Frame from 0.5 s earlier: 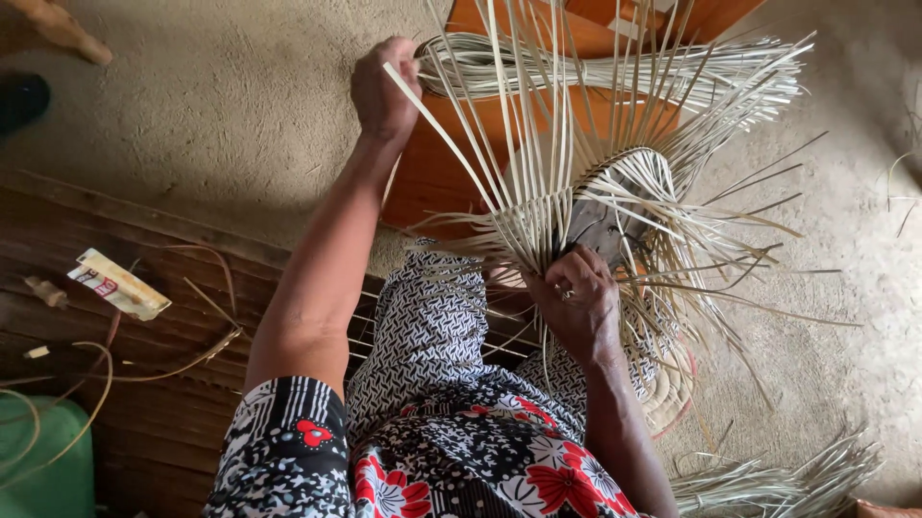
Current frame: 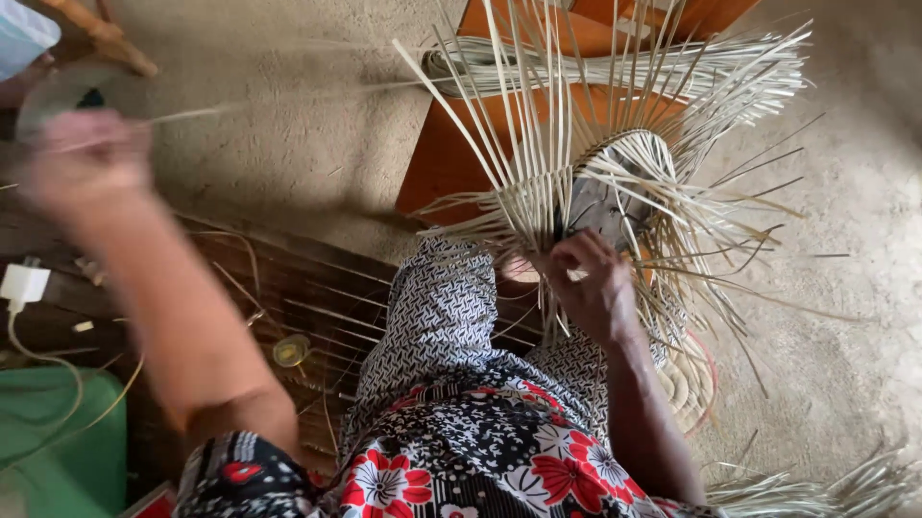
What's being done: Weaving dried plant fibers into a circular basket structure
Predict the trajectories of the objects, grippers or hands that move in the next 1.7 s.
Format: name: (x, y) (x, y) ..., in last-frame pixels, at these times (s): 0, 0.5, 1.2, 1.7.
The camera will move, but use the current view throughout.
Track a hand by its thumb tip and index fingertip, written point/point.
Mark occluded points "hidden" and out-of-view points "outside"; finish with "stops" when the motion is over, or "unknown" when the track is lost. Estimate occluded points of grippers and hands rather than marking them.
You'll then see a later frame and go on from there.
single dried plant fiber strip: (259, 102) (405, 223) (349, 232) (376, 205)
left hand: (87, 127)/(92, 119) (501, 314)/(526, 296) (426, 272)/(429, 282) (489, 231)/(481, 241)
right hand: (546, 256)/(555, 263) (539, 297)/(517, 267) (751, 260)/(735, 255) (721, 256)/(722, 199)

